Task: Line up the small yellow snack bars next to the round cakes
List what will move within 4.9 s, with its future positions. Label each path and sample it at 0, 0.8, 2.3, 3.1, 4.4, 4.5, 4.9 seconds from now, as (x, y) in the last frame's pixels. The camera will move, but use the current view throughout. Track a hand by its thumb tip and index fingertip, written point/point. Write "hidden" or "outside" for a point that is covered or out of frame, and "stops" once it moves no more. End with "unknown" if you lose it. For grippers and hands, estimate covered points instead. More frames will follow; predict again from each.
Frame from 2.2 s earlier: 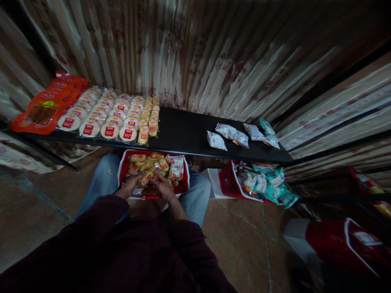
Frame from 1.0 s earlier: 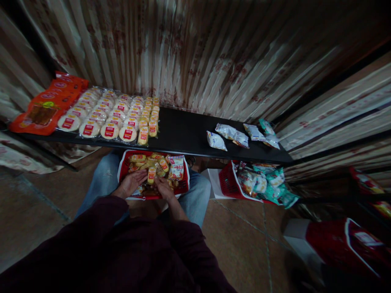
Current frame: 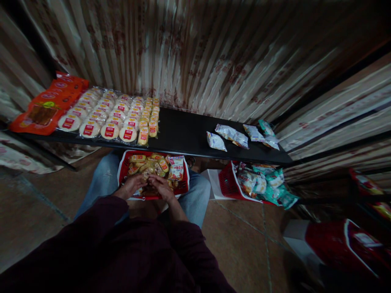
small yellow snack bar: (147, 173) (145, 175) (155, 161) (156, 137) (153, 133) stops
left hand: (144, 177)/(145, 175) (143, 175)/(146, 175) (152, 168)/(151, 162) (151, 152)/(154, 143) stops
right hand: (151, 180)/(149, 176) (152, 178)/(151, 176) (155, 169)/(155, 161) (158, 143)/(158, 138) (155, 138)/(157, 134) stops

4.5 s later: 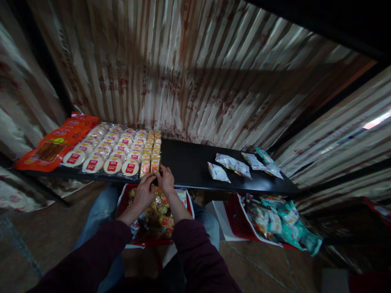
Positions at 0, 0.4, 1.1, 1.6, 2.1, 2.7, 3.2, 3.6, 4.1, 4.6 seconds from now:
left hand: (152, 185)/(157, 178) (152, 186)/(157, 179) (145, 182)/(148, 174) (145, 180)/(148, 172) (145, 181)/(148, 172) (145, 184)/(149, 176) (145, 186)/(150, 179) (145, 186)/(151, 180) (145, 188)/(151, 182) (138, 217)/(144, 215)
right hand: (156, 171)/(158, 166) (155, 171)/(159, 164) (155, 171)/(159, 164) (155, 171)/(158, 164) (154, 171)/(157, 165) (155, 172)/(159, 165) (156, 173)/(158, 167) (156, 173)/(157, 167) (156, 175)/(159, 169) (156, 213)/(152, 210)

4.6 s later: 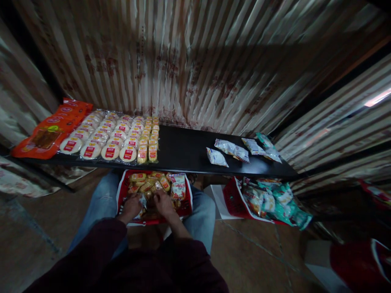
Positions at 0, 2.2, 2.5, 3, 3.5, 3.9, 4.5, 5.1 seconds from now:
left hand: (140, 200)/(145, 198) (142, 198)/(145, 198) (144, 198)/(148, 194) (148, 197)/(146, 197) stops
right hand: (157, 196)/(152, 193) (163, 193)/(160, 189) (163, 194)/(161, 192) (158, 204)/(155, 193) (159, 199)/(159, 196) (156, 201)/(159, 198) (156, 201)/(158, 198) (156, 201)/(155, 197)

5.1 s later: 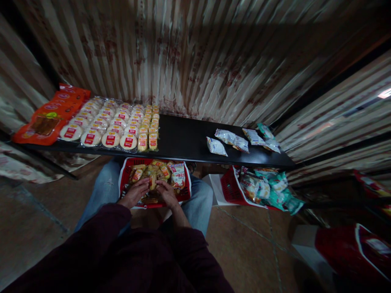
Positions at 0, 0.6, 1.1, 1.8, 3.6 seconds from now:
small yellow snack bar: (153, 182) (148, 183) (148, 183) (147, 185) (160, 178)
right hand: (157, 187)/(155, 183) (154, 188)/(153, 182) (155, 188)/(153, 183) (155, 188)/(152, 184) (160, 181)/(160, 177)

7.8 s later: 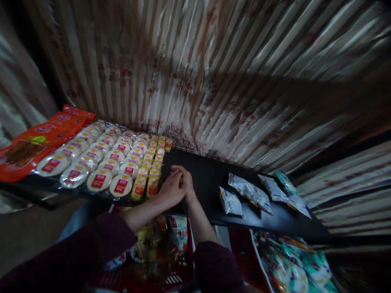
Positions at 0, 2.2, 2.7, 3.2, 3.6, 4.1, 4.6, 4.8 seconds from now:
small yellow snack bar: hidden hidden (127, 228) (134, 242) (141, 254) (136, 244) (138, 254) (138, 258)
left hand: (181, 193)/(184, 179) (128, 231)/(125, 232) (131, 241)/(131, 233) (129, 253)/(134, 233) (133, 262)/(139, 241) (131, 257)/(134, 239) (132, 275)/(134, 269) (133, 278)/(135, 271)
right hand: (175, 176)/(172, 170) (149, 254)/(145, 252) (150, 254)/(145, 252) (149, 252)/(144, 249) (160, 248)/(157, 243) (146, 252)/(147, 242) (148, 254)/(149, 242) (147, 255)/(149, 245)

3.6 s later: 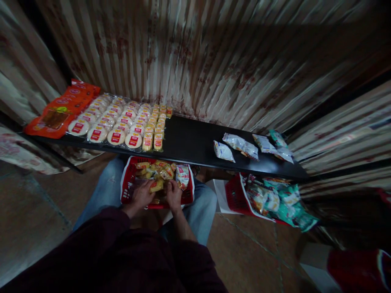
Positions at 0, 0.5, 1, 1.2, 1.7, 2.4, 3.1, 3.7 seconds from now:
left hand: (153, 191)/(154, 180) (151, 188)/(151, 180) (153, 196)/(154, 194) (154, 198)/(154, 195) (152, 186)/(153, 189) (153, 191)/(153, 181) (156, 193)/(155, 187) (154, 189)/(152, 186)
right hand: (170, 182)/(168, 181) (161, 185)/(161, 181) (162, 184)/(162, 180) (162, 185)/(162, 181) (165, 182)/(162, 186) (161, 185)/(161, 183) stops

